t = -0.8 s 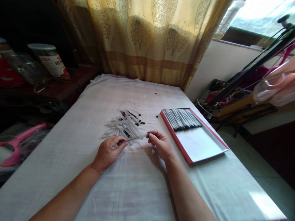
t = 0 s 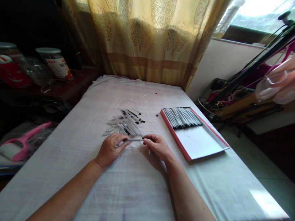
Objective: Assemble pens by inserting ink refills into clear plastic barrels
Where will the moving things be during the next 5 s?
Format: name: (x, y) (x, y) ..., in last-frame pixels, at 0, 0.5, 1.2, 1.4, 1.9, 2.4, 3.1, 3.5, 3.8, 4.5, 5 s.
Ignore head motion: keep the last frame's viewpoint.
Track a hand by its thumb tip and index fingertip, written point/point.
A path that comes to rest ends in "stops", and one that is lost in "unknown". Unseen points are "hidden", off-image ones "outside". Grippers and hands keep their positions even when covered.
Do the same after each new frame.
clear plastic pen barrel: (132, 140) (139, 136) (134, 139) (134, 139) (135, 141) (136, 140) (195, 114) (194, 114) hidden hidden hidden
clear pen cap: hidden hidden (120, 138) (121, 139) (129, 140) (129, 139) hidden hidden hidden hidden hidden
left hand: (129, 142)/(128, 139) (111, 137)/(110, 136) (121, 140)/(121, 138) (122, 140)/(123, 139) (126, 140)/(127, 140) (126, 139)/(127, 138) (124, 136)/(125, 134) (124, 136)/(125, 135) (124, 136)/(126, 135) (124, 137)/(127, 136) (120, 136)/(123, 133)
right hand: (143, 139)/(142, 138) (146, 135)/(146, 137) (145, 137)/(144, 139) (144, 138)/(142, 140) (142, 141)/(138, 143) (143, 142)/(140, 143) (195, 116)/(196, 117) (194, 116)/(194, 115) (169, 110)/(166, 110) (137, 124)/(137, 126) (135, 126)/(132, 127)

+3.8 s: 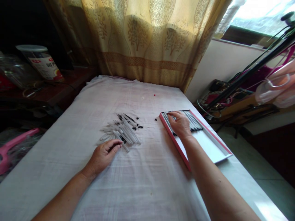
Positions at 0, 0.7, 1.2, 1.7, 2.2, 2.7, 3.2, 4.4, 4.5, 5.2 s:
clear plastic pen barrel: hidden hidden hidden (109, 140) (109, 141) (110, 139) (116, 139) (117, 141) (117, 141) (126, 144)
black ink refill: hidden hidden (127, 118) (129, 118) (130, 122) (139, 127) (140, 137) hidden hidden hidden
small black pen end plug: hidden hidden hidden hidden hidden hidden (140, 130) (141, 129) (143, 129) (138, 143)
left hand: (120, 145)/(122, 143) (119, 147)/(123, 145) (116, 146)/(118, 142) (112, 141)/(113, 138) (113, 142)/(115, 139) (112, 141)/(115, 138) (112, 142)/(114, 138) (115, 143)/(116, 140) (115, 143)/(117, 141) (118, 147)/(120, 144)
right hand: (168, 115)/(166, 114) (134, 131)/(134, 132) (132, 134)/(129, 135) (135, 122)/(135, 121) (138, 126)/(138, 125) (148, 130)/(145, 130) (151, 138)/(148, 138) (142, 130)/(140, 129) (143, 130)/(141, 129) (138, 144)/(137, 142)

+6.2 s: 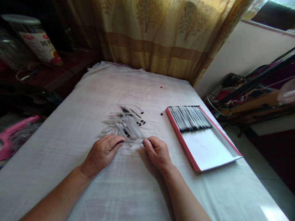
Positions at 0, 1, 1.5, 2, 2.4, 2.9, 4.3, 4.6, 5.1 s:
clear plastic pen barrel: (133, 141) (131, 140) (130, 140) (130, 140) (130, 141) (132, 142) (136, 136) (137, 137) (136, 143)
clear pen cap: hidden hidden hidden hidden hidden hidden (106, 129) (116, 134) (126, 142)
left hand: (122, 143)/(125, 141) (122, 143)/(124, 140) (121, 142)/(119, 139) (121, 142)/(120, 141) (121, 143)/(120, 142) (123, 145)/(123, 144) (105, 131)/(108, 126) (115, 137)/(118, 133) (122, 144)/(127, 141)
right hand: (145, 139)/(143, 147) (144, 143)/(142, 141) (146, 141)/(145, 139) (146, 141)/(145, 141) (146, 141)/(143, 143) (147, 140)/(142, 141) (147, 140)/(144, 137) (150, 139)/(147, 138) (145, 145)/(140, 144)

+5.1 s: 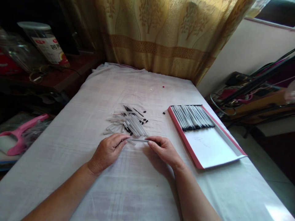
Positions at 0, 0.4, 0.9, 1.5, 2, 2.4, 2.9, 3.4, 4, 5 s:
clear plastic pen barrel: (139, 140) (139, 141) (164, 123) (207, 113) (206, 115) hidden hidden hidden hidden hidden
black ink refill: (139, 112) (139, 112) (139, 112) (139, 112) (139, 112) (139, 112) (139, 112) (139, 112) (140, 111) (149, 127)
left hand: (126, 141)/(130, 138) (127, 143)/(131, 139) (125, 136)/(126, 126) (123, 135)/(126, 128) (122, 134)/(124, 129) (119, 132)/(121, 130) (120, 137)/(122, 133) (120, 139)/(123, 137) (116, 133)/(117, 129) (116, 133)/(118, 129)
right hand: (148, 142)/(143, 141) (148, 142)/(143, 143) (173, 127)/(170, 125) (207, 117)/(206, 117) (207, 117)/(205, 116) (152, 126)/(148, 125) (134, 138)/(131, 137) (146, 120)/(143, 119) (147, 115)/(145, 114) (158, 127)/(158, 127)

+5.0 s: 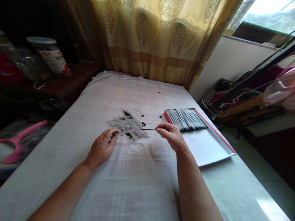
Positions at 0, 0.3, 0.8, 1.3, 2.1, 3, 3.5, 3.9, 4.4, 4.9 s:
clear plastic pen barrel: (122, 133) (128, 137) (126, 136) (125, 137) (135, 141) (135, 141) (136, 141) (136, 142) (134, 141) (133, 140)
black ink refill: (147, 129) (141, 135) hidden hidden hidden hidden hidden hidden hidden hidden
small black pen end plug: (160, 117) (160, 117) (160, 116) (159, 116) (145, 140) (145, 141) (146, 141) (146, 142) hidden hidden
left hand: (117, 136)/(119, 133) (121, 140)/(123, 137) (122, 139)/(125, 137) (122, 139)/(123, 137) (126, 143)/(128, 141) (127, 144)/(128, 141) (127, 144)/(128, 141) (126, 144)/(128, 142) (127, 142)/(124, 141) (127, 144)/(125, 141)
right hand: (156, 129)/(156, 129) (149, 133)/(148, 135) (151, 113)/(145, 115) (159, 118)/(156, 116) (146, 141)/(144, 138) (147, 141)/(143, 140) (148, 142)/(145, 140) (146, 143)/(144, 142) (147, 141)/(146, 141) (148, 141)/(147, 141)

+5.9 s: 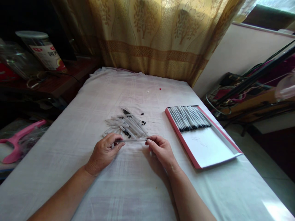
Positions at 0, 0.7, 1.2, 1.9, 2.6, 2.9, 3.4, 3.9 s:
clear plastic pen barrel: (132, 140) (142, 137) (139, 139) (138, 145) (142, 138) (202, 110) (201, 115) hidden
clear pen cap: hidden hidden (122, 137) (129, 144) hidden hidden hidden hidden
left hand: (124, 142)/(123, 140) (121, 129)/(124, 126) (120, 140)/(122, 135) (126, 146)/(129, 143) (125, 143)/(127, 135) (124, 141)/(125, 134) (124, 140)/(125, 136) (123, 140)/(126, 138)
right hand: (147, 140)/(146, 141) (152, 137)/(149, 138) (151, 140)/(147, 140) (146, 146)/(143, 146) (151, 139)/(147, 140) (206, 115)/(205, 114) (203, 117)/(202, 117) (174, 110)/(171, 109)

